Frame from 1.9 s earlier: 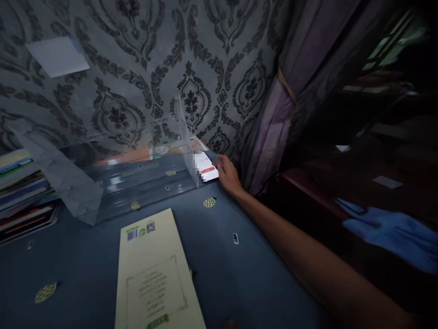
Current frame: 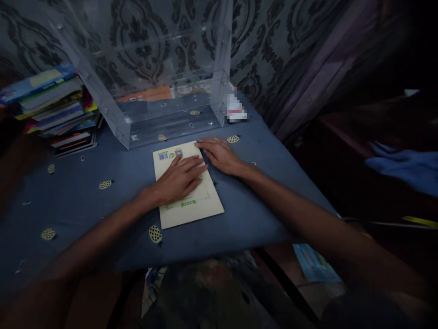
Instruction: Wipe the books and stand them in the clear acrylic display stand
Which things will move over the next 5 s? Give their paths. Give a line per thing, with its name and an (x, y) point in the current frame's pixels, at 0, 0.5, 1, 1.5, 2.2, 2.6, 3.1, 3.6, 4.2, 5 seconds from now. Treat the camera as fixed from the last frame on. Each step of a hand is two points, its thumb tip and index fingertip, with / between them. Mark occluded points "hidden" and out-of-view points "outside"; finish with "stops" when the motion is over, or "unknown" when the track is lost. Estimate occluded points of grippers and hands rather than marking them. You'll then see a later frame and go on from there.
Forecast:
cream and green paperback book: (185, 179) (185, 179) (185, 179) (185, 179) (185, 179) (185, 179) (188, 172) (181, 181) (152, 184) (150, 182)
left hand: (199, 180)/(207, 169) (214, 223)/(232, 214) (159, 164)/(165, 155) (148, 172)/(148, 159) (49, 218)/(53, 210) (152, 167)/(156, 158) (163, 163)/(166, 152) (163, 161)/(167, 152) (190, 175)/(176, 159) (185, 174)/(182, 174)
right hand: (205, 151)/(192, 146) (198, 153)/(192, 147) (174, 177)/(167, 167) (169, 215)/(159, 201) (167, 229)/(158, 202) (166, 215)/(159, 194) (180, 156)/(177, 146) (185, 152)/(183, 144) (183, 144)/(181, 151) (186, 149)/(180, 151)

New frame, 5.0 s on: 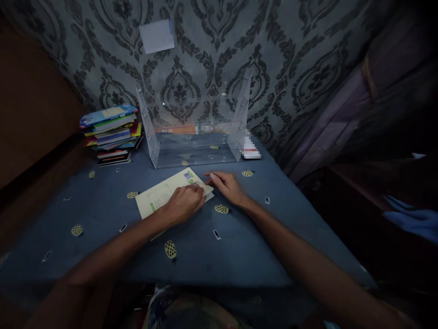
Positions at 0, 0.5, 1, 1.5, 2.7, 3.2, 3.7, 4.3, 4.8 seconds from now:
cream and green paperback book: (174, 198) (174, 198) (173, 199) (193, 202) (200, 194) (198, 191) stops
left hand: (204, 197)/(200, 197) (206, 199)/(201, 197) (191, 192)/(193, 181) (185, 182)/(185, 179) (184, 177)/(189, 172) (199, 185)/(208, 180) (214, 224)/(230, 221) (206, 203)/(217, 202) unknown
right hand: (209, 175)/(201, 177) (208, 175)/(202, 181) (204, 183)/(205, 194) (211, 176)/(205, 177) (206, 176)/(201, 168) (210, 174)/(203, 167) (210, 175)/(204, 167) (210, 187)/(204, 177) (132, 183)/(125, 179)

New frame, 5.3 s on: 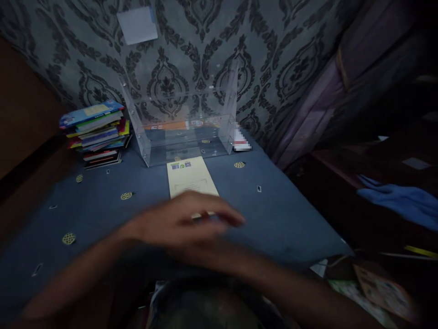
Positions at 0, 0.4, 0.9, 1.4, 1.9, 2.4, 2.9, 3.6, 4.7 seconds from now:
left hand: (230, 231)/(248, 234) (183, 193)/(191, 191) (192, 200)/(198, 193) (191, 202)/(196, 194) (190, 201)/(194, 191) (183, 188)/(179, 175) (174, 183)/(175, 172) (183, 179)/(185, 168) (202, 176)/(202, 165)

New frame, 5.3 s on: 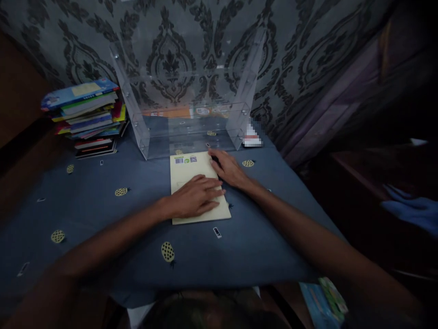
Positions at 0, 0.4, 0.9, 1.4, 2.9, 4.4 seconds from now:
cream and green paperback book: (197, 185) (197, 185) (197, 185) (197, 185) (184, 192) (182, 189)
left hand: (218, 204)/(226, 194) (221, 222)/(228, 206) (222, 223)/(219, 208) (222, 219)/(220, 207) (196, 197)/(197, 185) (194, 190)/(192, 189)
right hand: (211, 161)/(205, 151) (212, 168)/(206, 159) (231, 201)/(219, 191) (237, 213)/(226, 204) (179, 273)/(167, 254) (221, 180)/(216, 182)

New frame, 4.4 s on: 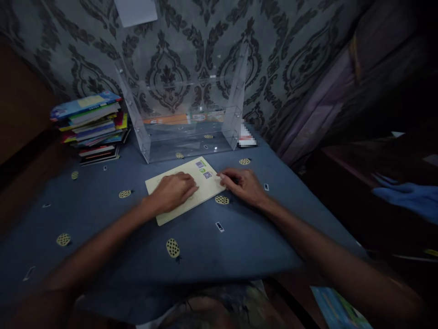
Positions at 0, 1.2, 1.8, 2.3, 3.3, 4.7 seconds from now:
left hand: (195, 188)/(193, 188) (196, 223)/(194, 209) (197, 219)/(194, 212) (201, 215)/(201, 199) (181, 181)/(175, 173) (195, 214)/(213, 209)
right hand: (220, 176)/(215, 180) (201, 186)/(196, 169) (204, 219)/(194, 176) (207, 217)/(192, 180) (193, 173)/(189, 161) (197, 174)/(193, 163)

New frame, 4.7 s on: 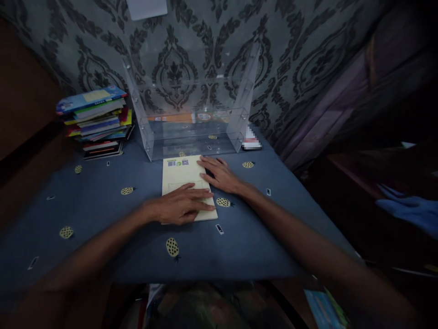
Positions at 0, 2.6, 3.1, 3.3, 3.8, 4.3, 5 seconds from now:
cream and green paperback book: (187, 186) (213, 171) (199, 186) stops
right hand: (200, 174)/(196, 163) (238, 171)/(238, 171) (209, 172)/(220, 181) (207, 173)/(216, 180) (191, 180)/(179, 171) (212, 167)/(204, 158) (215, 159)/(206, 153)

